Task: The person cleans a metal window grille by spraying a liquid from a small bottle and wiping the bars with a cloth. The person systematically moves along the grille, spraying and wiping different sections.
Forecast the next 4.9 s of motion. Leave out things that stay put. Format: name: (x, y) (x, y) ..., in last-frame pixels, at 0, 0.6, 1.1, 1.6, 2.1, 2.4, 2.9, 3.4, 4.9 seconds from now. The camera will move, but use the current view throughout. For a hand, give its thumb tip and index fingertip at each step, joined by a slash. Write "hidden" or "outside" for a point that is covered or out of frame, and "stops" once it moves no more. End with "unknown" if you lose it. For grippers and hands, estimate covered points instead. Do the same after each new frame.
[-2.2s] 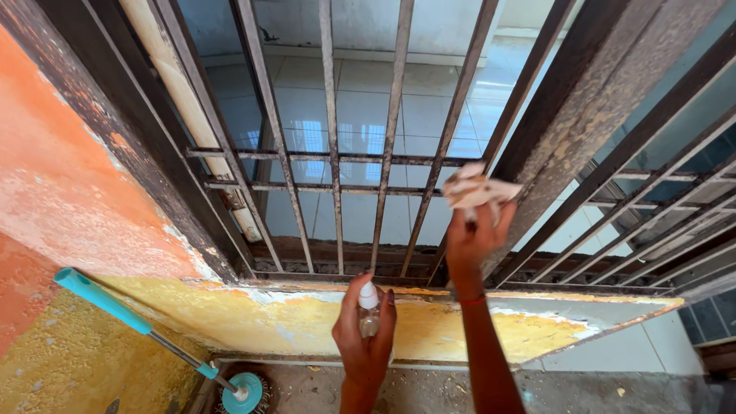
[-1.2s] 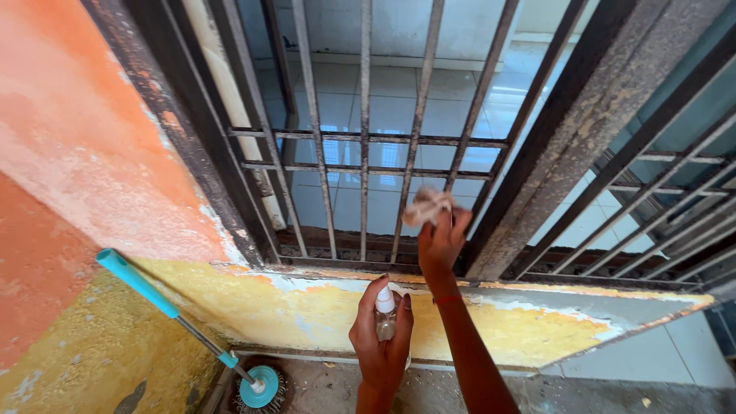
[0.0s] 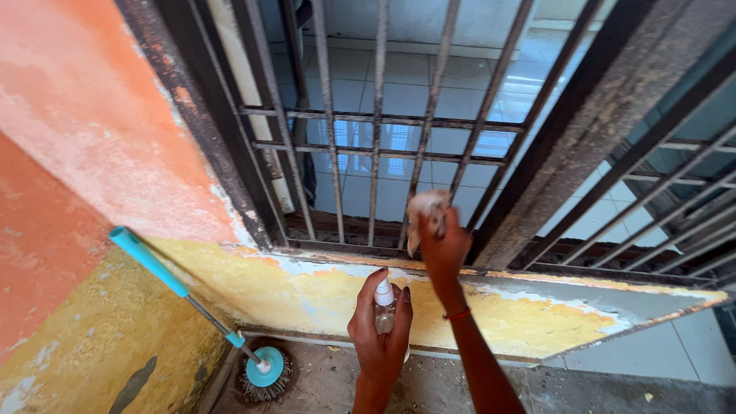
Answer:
small clear spray bottle: (384, 312) (437, 309) (487, 296) (535, 301) (648, 289) (653, 292) (629, 301) (673, 303) (677, 286)
crumpled pale pink cloth: (425, 214) (395, 260) (533, 137) (505, 251) (729, 164) (685, 194) outside outside (677, 249)
left hand: (403, 294)/(386, 271) (453, 297)/(438, 273) (504, 285)/(491, 260) (552, 292)/(536, 265) (669, 282)/(656, 256) (677, 286)/(661, 261) (652, 297)/(636, 267) (696, 295)/(676, 265) (696, 279)/(684, 250)
right hand: (422, 211)/(431, 209) (413, 258)/(411, 247) (528, 146)/(559, 128) (508, 262)/(514, 254) (722, 171)/(718, 163) (691, 218)/(683, 222) outside outside (668, 247)/(675, 251)

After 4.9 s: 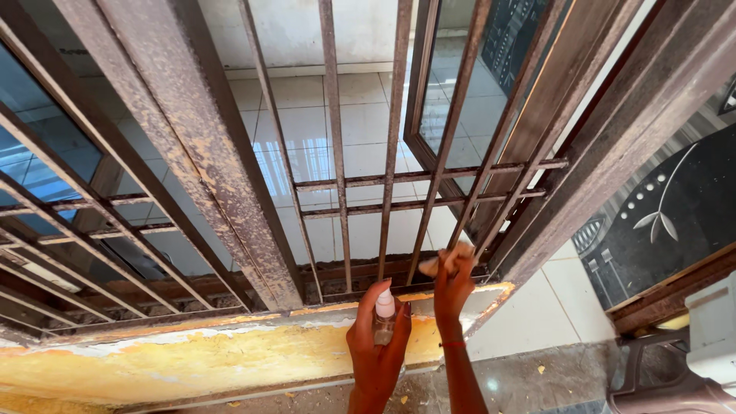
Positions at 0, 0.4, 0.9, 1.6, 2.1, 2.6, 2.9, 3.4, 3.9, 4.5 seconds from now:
small clear spray bottle: (384, 321) (375, 317) (357, 312) (356, 307) (337, 315) (354, 301) (375, 322) (357, 307) (327, 319) (348, 331)
crumpled pale pink cloth: (451, 258) (439, 194) (426, 266) (388, 268) (354, 209) (376, 209) (388, 209) (360, 277) (352, 209) (392, 214)
left hand: (404, 309)/(388, 281) (395, 305)/(380, 280) (376, 301)/(361, 277) (375, 296)/(359, 271) (348, 300)/(327, 280) (372, 292)/(362, 267) (397, 317)/(391, 294) (375, 304)/(366, 276) (348, 307)/(334, 280) (354, 313)/(336, 291)
right hand: (442, 257)/(451, 259) (427, 196)/(448, 193) (417, 264)/(427, 267) (382, 278)/(393, 268) (336, 207)/(348, 206) (349, 286)/(358, 285) (390, 209)/(398, 207) (372, 286)/(380, 279) (355, 231)/(342, 207) (393, 220)/(395, 202)

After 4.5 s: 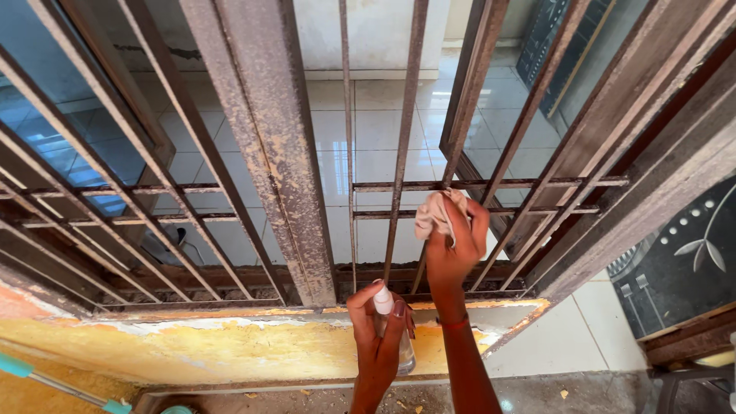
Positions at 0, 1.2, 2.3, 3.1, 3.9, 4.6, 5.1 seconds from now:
small clear spray bottle: (391, 324) (371, 330) (363, 322) (394, 319) (421, 319) (433, 324) (423, 322)
crumpled pale pink cloth: (442, 216) (418, 237) (403, 205) (469, 179) (475, 211) (509, 206) (593, 155)
left hand: (398, 308)/(382, 285) (390, 319)/(378, 295) (386, 311)/(372, 285) (416, 307)/(405, 283) (442, 312)/(431, 285) (453, 318)/(447, 292) (445, 315)/(436, 287)
right hand: (441, 222)/(446, 205) (409, 245)/(417, 234) (393, 210)/(402, 184) (472, 206)/(470, 178) (472, 232)/(466, 215) (503, 232)/(503, 212) (585, 149)/(607, 140)

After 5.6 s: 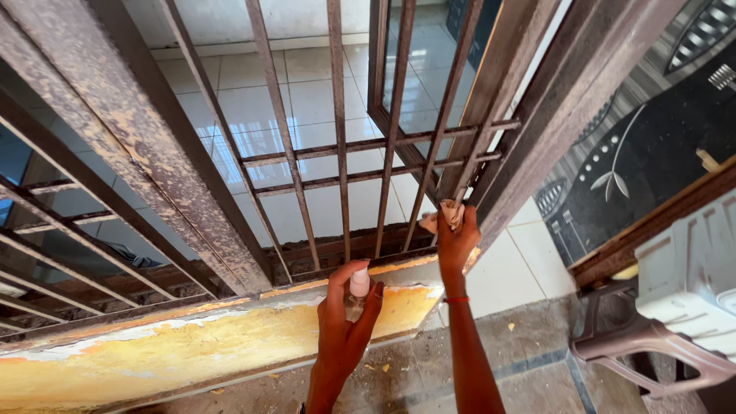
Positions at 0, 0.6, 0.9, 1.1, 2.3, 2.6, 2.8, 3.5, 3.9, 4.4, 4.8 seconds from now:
small clear spray bottle: (357, 300) (375, 303) (371, 298) (367, 299) (355, 309) (355, 308) (354, 309) (322, 317) (304, 314) (293, 317) (303, 311)
crumpled pale pink cloth: (446, 216) (449, 219) (486, 195) (521, 126) (406, 241) (413, 198) (400, 169) (332, 177) (336, 271) (324, 175) (337, 264)
left hand: (376, 292)/(362, 263) (396, 292)/(385, 267) (393, 290)/(381, 263) (388, 289)/(375, 262) (375, 298)/(361, 273) (375, 295)/(361, 270) (374, 294)/(359, 269) (340, 301)/(318, 279) (322, 300)/(302, 279) (311, 296)/(291, 274) (322, 295)/(303, 271)
right hand: (446, 202)/(454, 206) (446, 214)/(450, 212) (483, 185)/(495, 181) (523, 107)/(539, 108) (406, 246)/(413, 243) (404, 204)/(420, 194) (381, 176)/(400, 161) (339, 185)/(360, 160) (334, 282)/(339, 264) (300, 204)/(304, 169) (336, 273)/(337, 254)

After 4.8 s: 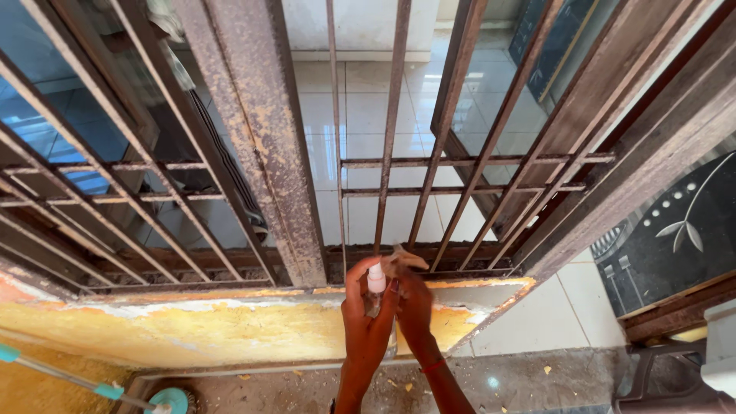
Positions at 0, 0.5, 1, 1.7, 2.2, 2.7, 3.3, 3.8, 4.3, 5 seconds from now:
small clear spray bottle: (374, 297) (384, 296) (411, 305) (429, 298) (433, 294) (429, 290) (460, 297) (464, 303) (468, 311) (455, 303)
crumpled pale pink cloth: (400, 261) (429, 211) (479, 199) (465, 222) (467, 213) (572, 158) (524, 239) (588, 185) (503, 278) (589, 159)
left hand: (393, 285)/(378, 259) (405, 283)/(388, 259) (427, 295)/(415, 268) (447, 289)/(433, 261) (449, 281)/(434, 257) (443, 274)/(424, 253) (475, 284)/(461, 260) (482, 292)/(466, 270) (482, 302)/(471, 277) (471, 293)/(456, 268)
right hand: (398, 270)/(401, 251) (422, 216)/(427, 206) (476, 209)/(493, 190) (475, 234)/(487, 217) (463, 230)/(464, 219) (557, 178)/(576, 165) (538, 233)/(545, 228) (576, 173)/(581, 171) (510, 256)/(511, 256) (554, 148)/(563, 114)

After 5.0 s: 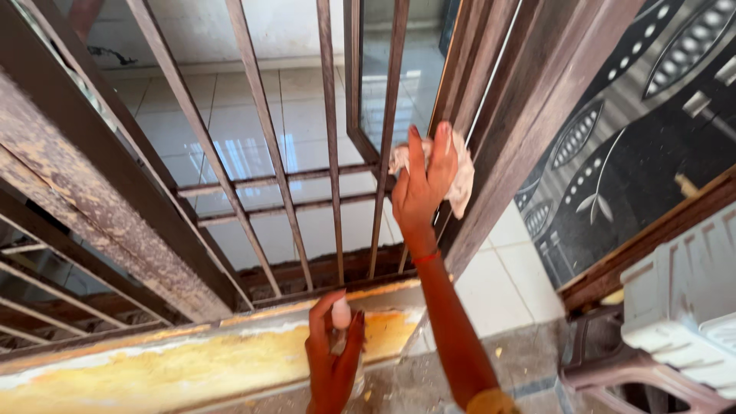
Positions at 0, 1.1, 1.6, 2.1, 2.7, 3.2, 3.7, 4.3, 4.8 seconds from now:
small clear spray bottle: (342, 334) (290, 329) (292, 343) (301, 336) (315, 327) (372, 307) (438, 326) (461, 321) (451, 330)
crumpled pale pink cloth: (446, 168) (385, 169) (385, 213) (363, 294) (318, 277) (297, 264) (340, 153) (330, 219) (349, 216)
left hand: (358, 319)/(341, 295) (307, 316)/(292, 290) (305, 330)/(294, 301) (314, 325)/(297, 294) (331, 312)/(326, 289) (326, 284)/(305, 250) (349, 153)/(335, 139) (343, 228)/(335, 229) (366, 218)/(361, 224)
right hand: (415, 159)/(413, 126) (380, 166)/(404, 153) (378, 223)/(389, 214) (364, 305)/(367, 301) (330, 326)/(323, 290) (363, 320)/(376, 255) (453, 309)/(438, 250) (481, 306)/(447, 266) (460, 311)/(442, 263)

